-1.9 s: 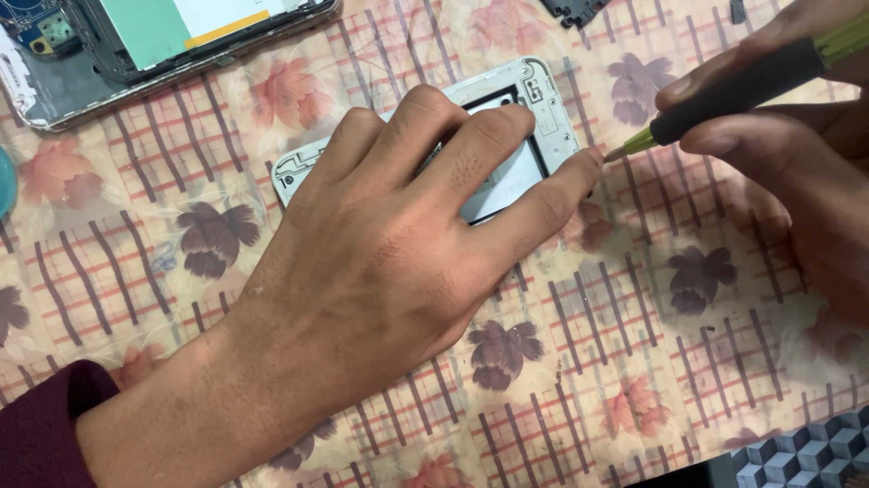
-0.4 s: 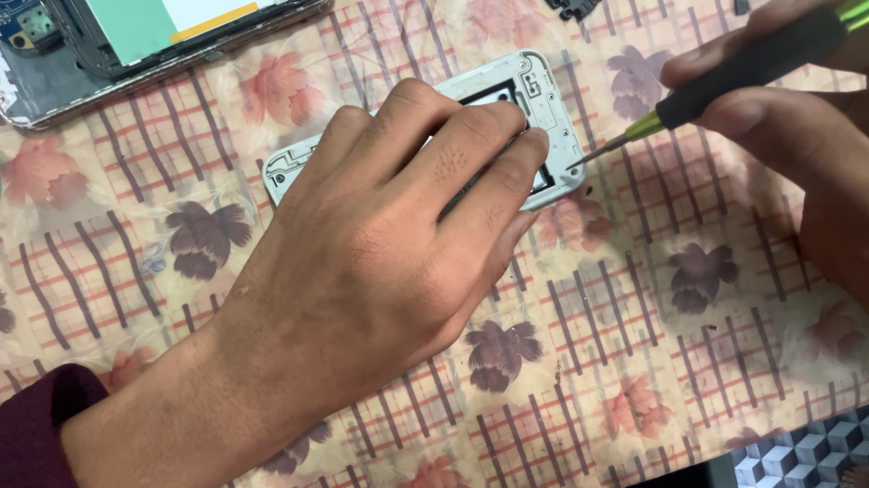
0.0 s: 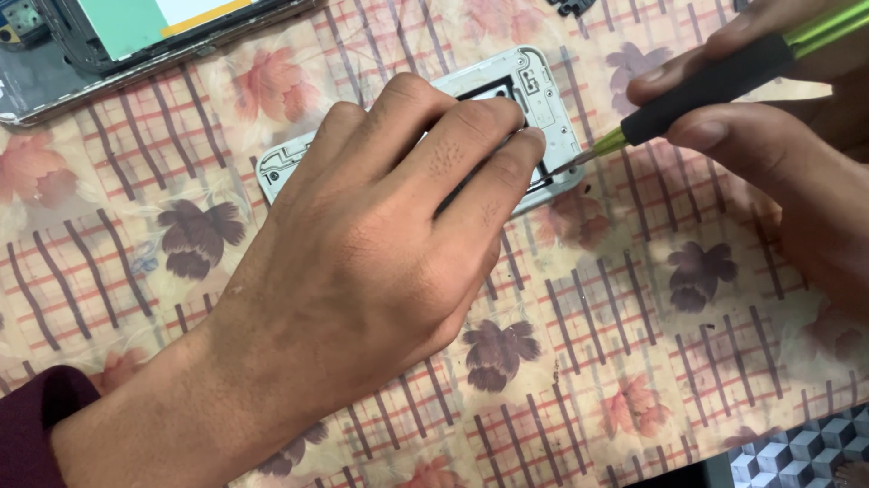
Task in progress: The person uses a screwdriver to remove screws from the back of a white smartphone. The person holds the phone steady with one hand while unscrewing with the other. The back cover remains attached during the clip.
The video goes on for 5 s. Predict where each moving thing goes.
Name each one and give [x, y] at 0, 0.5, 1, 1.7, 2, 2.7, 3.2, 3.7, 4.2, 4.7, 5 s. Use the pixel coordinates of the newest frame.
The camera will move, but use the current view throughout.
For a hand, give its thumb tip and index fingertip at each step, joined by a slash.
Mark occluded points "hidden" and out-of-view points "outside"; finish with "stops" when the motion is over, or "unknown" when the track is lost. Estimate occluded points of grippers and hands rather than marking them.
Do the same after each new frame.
green and black precision screwdriver: [713, 88] [716, 81] [732, 65] [700, 52] [699, 53] [733, 56] [573, 165] [637, 59] [730, 23] [682, 26] [679, 32]
left hand: [510, 193]/[521, 144] [505, 193]/[516, 144] [503, 198]/[515, 148] [495, 184]/[500, 147] [489, 183]/[493, 141] [513, 211]/[532, 177] [504, 227]/[486, 215] [531, 267]/[492, 227] [487, 225]/[491, 204] [490, 220]/[495, 203] [494, 225]/[499, 203]
right hand: [687, 139]/[662, 101] [683, 125]/[665, 76] [713, 119]/[699, 59] [716, 67]/[688, 41] [712, 66]/[686, 46] [742, 125]/[706, 90] [616, 146]/[600, 39] [690, 77]/[662, 33] [765, 53]/[712, 4] [701, 29]/[642, 0] [754, 83]/[689, 22]

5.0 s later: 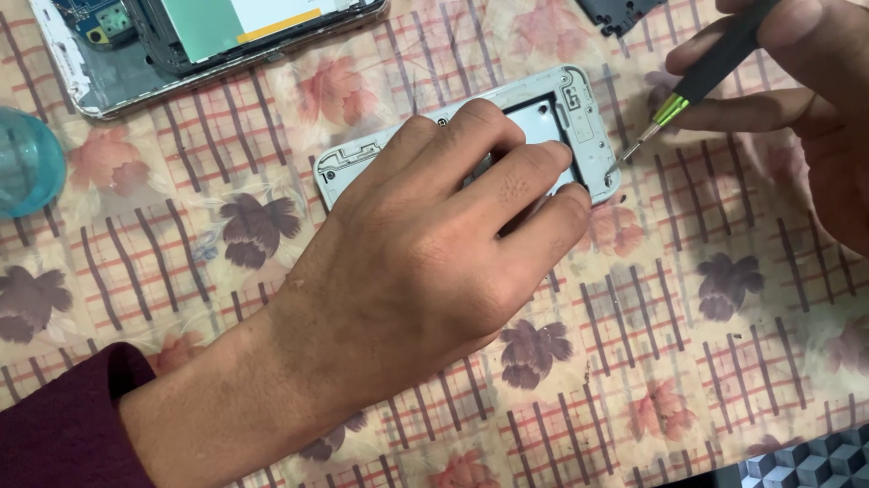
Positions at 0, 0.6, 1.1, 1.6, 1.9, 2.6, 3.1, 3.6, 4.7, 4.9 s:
green and black precision screwdriver: [724, 54] [729, 56] [722, 59] [712, 63] [711, 63] [705, 67] [735, 52] [776, 91] [769, 92] [748, 102]
left hand: [559, 222]/[565, 202] [556, 218]/[562, 203] [560, 218]/[563, 202] [555, 213]/[562, 198] [556, 213]/[563, 197] [566, 222]/[573, 198] [553, 222]/[597, 193] [568, 222]/[584, 195] [570, 221]/[584, 193] [575, 222]/[548, 227]
right hand: [794, 103]/[734, 45] [768, 106]/[691, 83] [755, 65]/[694, 46] [754, 41]/[696, 38] [756, 34]/[703, 35] [740, 38]/[694, 38] [741, 72]/[692, 55] [757, 90]/[712, 65] [730, 115]/[704, 84] [743, 155]/[725, 110]

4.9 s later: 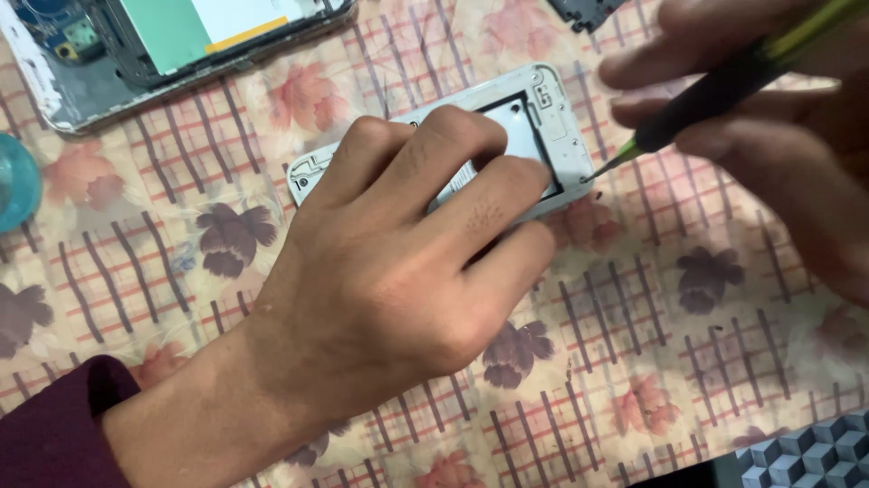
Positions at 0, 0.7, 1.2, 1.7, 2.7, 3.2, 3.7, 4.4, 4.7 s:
green and black precision screwdriver: [713, 95] [623, 163] [682, 128] [683, 150] [757, 21] outside outside outside outside
left hand: [539, 221]/[514, 227] [516, 267]/[494, 263] [521, 256]/[506, 252] [524, 254]/[509, 260] [558, 344]/[579, 260] [534, 317]/[553, 247] [515, 302]/[520, 211] [421, 313]/[378, 141] [417, 304]/[368, 137]
right hand: [710, 148]/[691, 104] [602, 236]/[592, 168] [615, 183]/[631, 135] [653, 215]/[674, 166] [653, 83]/[690, 21] outside [611, 16]/outside outside outside

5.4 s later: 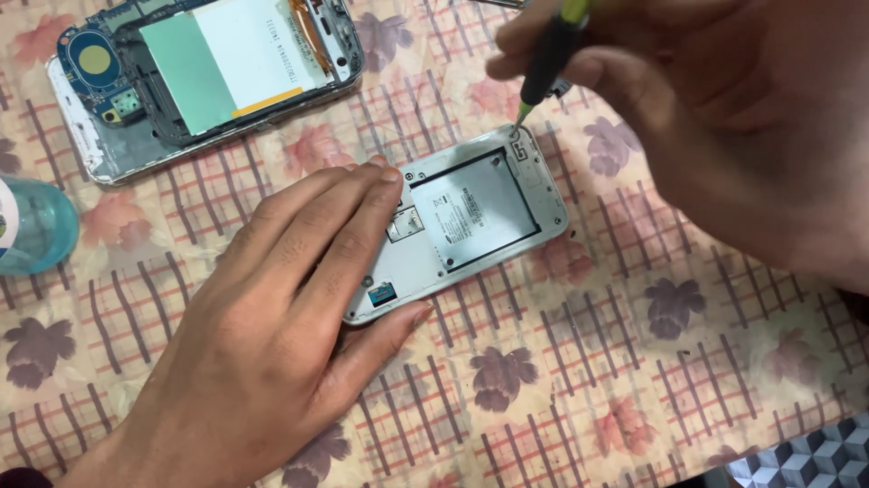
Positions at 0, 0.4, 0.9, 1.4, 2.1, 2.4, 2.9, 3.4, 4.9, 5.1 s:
green and black precision screwdriver: [551, 57] [559, 45] [556, 49] [555, 47] [561, 49] [559, 50] [561, 58] [565, 53] [572, 48] [592, 48]
left hand: [417, 330]/[381, 192] [420, 326]/[381, 188] [424, 324]/[322, 117] [420, 326]/[310, 119] [418, 326]/[328, 125] [418, 328]/[329, 124] [420, 329]/[338, 128] [422, 330]/[343, 131] [419, 336]/[347, 146] [417, 335]/[349, 149]
right hand: [565, 77]/[543, 35] [536, 89]/[531, 37] [556, 84]/[560, 42] [565, 91]/[565, 74] [563, 67]/[539, 16] [566, 92]/[543, 27] [565, 75]/[559, 7] [590, 94]/[583, 55] [594, 81]/[579, 64] [592, 67]/[566, 36]

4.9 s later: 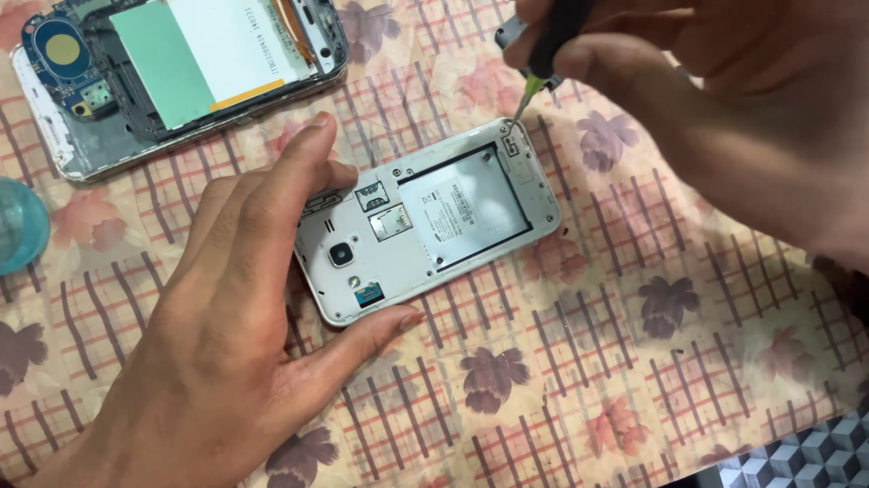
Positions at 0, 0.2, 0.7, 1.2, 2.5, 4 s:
green and black precision screwdriver: [561, 31] [581, 30] [563, 39] [560, 43] [338, 179] [399, 147]
left hand: [403, 336]/[320, 134] [401, 336]/[322, 138] [404, 337]/[324, 136] [405, 341]/[320, 139] [386, 358]/[233, 134] [380, 351]/[239, 157]
right hand: [583, 66]/[568, 48] [582, 51]/[554, 16] [579, 58]/[553, 57] [581, 64]/[558, 50] [355, 199]/[274, 111] [417, 137]/[392, 72]

